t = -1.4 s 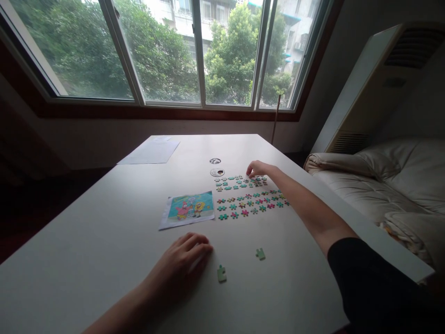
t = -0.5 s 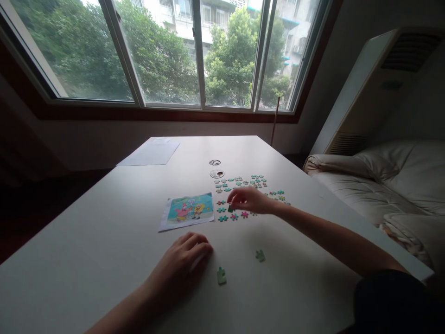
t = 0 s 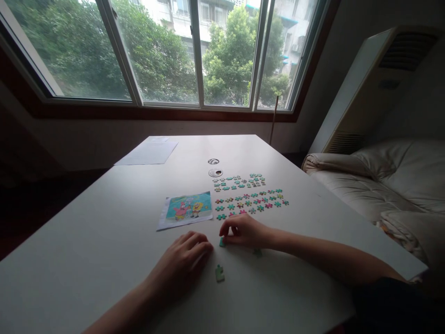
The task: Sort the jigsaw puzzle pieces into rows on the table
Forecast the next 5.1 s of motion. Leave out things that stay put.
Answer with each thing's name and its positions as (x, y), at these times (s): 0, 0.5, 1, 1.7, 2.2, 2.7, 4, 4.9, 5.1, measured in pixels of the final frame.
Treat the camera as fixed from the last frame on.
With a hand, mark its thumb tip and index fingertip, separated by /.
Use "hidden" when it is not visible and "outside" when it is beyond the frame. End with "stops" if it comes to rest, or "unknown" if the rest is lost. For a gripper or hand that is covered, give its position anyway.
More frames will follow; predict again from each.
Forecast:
teal jigsaw piece: (222, 242) (220, 242) (219, 241) (222, 240) (245, 230) (250, 231) stops
left hand: (207, 253)/(214, 253) (207, 255)/(220, 248) (208, 255)/(221, 248) (207, 255)/(220, 239) (206, 256)/(219, 240) (206, 257)/(218, 240) (217, 183)/(217, 179) (216, 184)/(216, 181) (215, 184)/(214, 182)
right hand: (225, 242)/(222, 238) (224, 246)/(222, 240) (224, 240)/(219, 238) (226, 245)/(222, 238) (249, 234)/(249, 231) (253, 237)/(249, 231) (256, 225)/(256, 224) stops

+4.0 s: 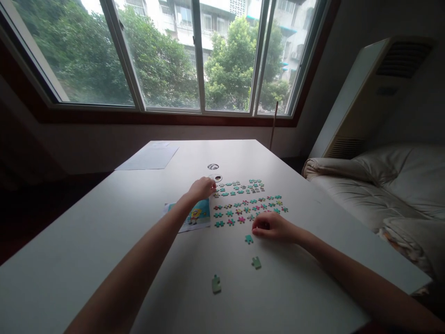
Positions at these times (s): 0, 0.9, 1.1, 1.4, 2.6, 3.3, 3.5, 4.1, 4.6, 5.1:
teal-green jigsaw piece: (216, 189) (215, 190) (212, 190) (211, 190) (210, 188) (205, 254) (204, 250) (208, 249) (210, 243) (211, 246)
left hand: (216, 189)/(216, 186) (215, 190)/(214, 187) (214, 191)/(213, 188) (212, 193)/(212, 191) (212, 191)/(210, 190) (200, 253)/(200, 261) (194, 254)/(197, 258) (188, 271)/(211, 252) (199, 270)/(215, 252) (201, 262)/(209, 238)
right hand: (254, 233)/(255, 233) (254, 233)/(254, 233) (255, 233)/(254, 234) (255, 233)/(254, 233) (255, 232)/(255, 233) (254, 232)/(253, 233) (254, 232)/(253, 234) (253, 248)/(248, 238) (252, 239)/(248, 234) (252, 240)/(248, 235)

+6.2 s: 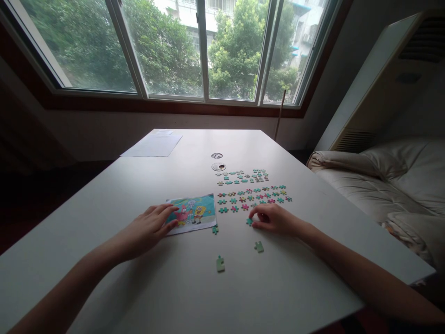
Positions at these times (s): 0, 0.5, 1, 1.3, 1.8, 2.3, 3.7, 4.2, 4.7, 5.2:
cartoon reference picture sheet: (191, 213) (186, 206) stops
left hand: (174, 221)/(177, 210) (169, 212)/(168, 201) (168, 211)/(170, 201) (168, 212)/(173, 202) (168, 212)/(172, 201) (168, 212)/(171, 202) (206, 247)/(219, 236) (208, 252)/(220, 232) (207, 250)/(219, 232) (207, 248)/(218, 231)
right hand: (256, 226)/(252, 220) (256, 226)/(253, 222) (256, 226)/(252, 222) (256, 226)/(252, 221) (256, 226)/(252, 221) (256, 226)/(252, 221) (255, 229)/(252, 223) (263, 170)/(263, 170) (263, 173)/(262, 170) (259, 171)/(258, 168)

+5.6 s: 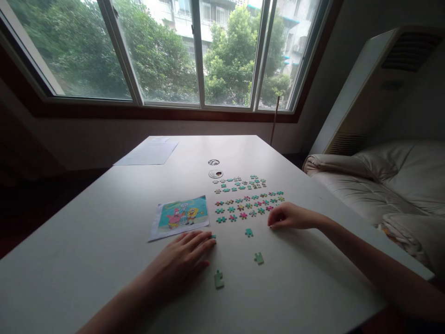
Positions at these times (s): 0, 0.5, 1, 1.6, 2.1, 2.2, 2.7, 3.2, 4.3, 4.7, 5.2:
green jigsaw piece: (263, 180) (263, 180) (263, 179) (272, 193) (285, 224) stops
green jigsaw piece: (256, 177) (256, 177) (256, 177) (256, 177) (256, 177) (256, 177) (256, 177) (256, 177) (270, 187) (296, 220) (291, 218)
right hand: (272, 229)/(270, 228) (270, 192)/(267, 191) (263, 180)/(261, 178) (273, 195)/(271, 194) (287, 227)/(285, 225) (285, 225)/(285, 224) (285, 208)/(284, 210) (259, 177)/(258, 176) (270, 189)/(270, 185) (297, 223)/(297, 219) (291, 221)/(291, 219)

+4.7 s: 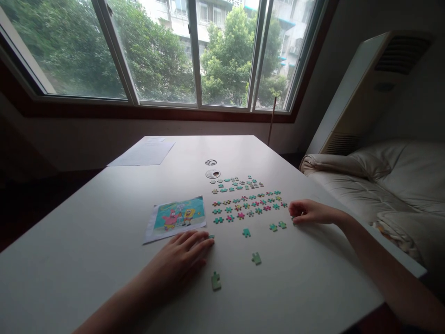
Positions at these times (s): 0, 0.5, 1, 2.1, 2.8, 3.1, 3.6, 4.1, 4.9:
green jigsaw piece: (239, 187) (239, 187) (239, 187) (239, 187) (238, 185) (237, 185) (265, 196) (293, 219) (294, 220)
right hand: (294, 222)/(294, 218) (288, 220)/(289, 219) (292, 224)/(290, 221) (255, 189)/(253, 189) (236, 188)/(236, 184) (236, 188)/(236, 183) (266, 198)/(265, 195) (295, 220)/(295, 219) (266, 189)/(266, 188)

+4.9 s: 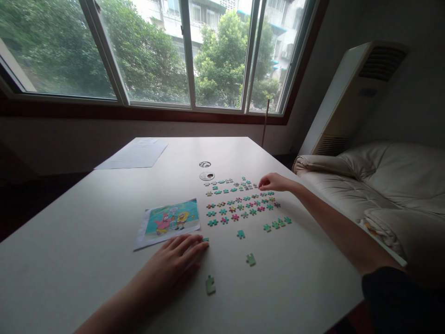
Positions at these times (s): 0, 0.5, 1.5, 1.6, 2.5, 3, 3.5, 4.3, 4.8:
green jigsaw piece: (241, 187) (241, 187) (241, 189) (241, 189) (247, 184) (293, 215) (292, 216) (293, 218) hidden
right hand: (260, 190)/(260, 190) (241, 183)/(240, 183) (243, 194)/(242, 190) (243, 195)/(242, 189) (246, 187)/(249, 184) (294, 215)/(293, 213) (293, 218)/(291, 215) (249, 183)/(249, 181) (242, 187)/(243, 183)

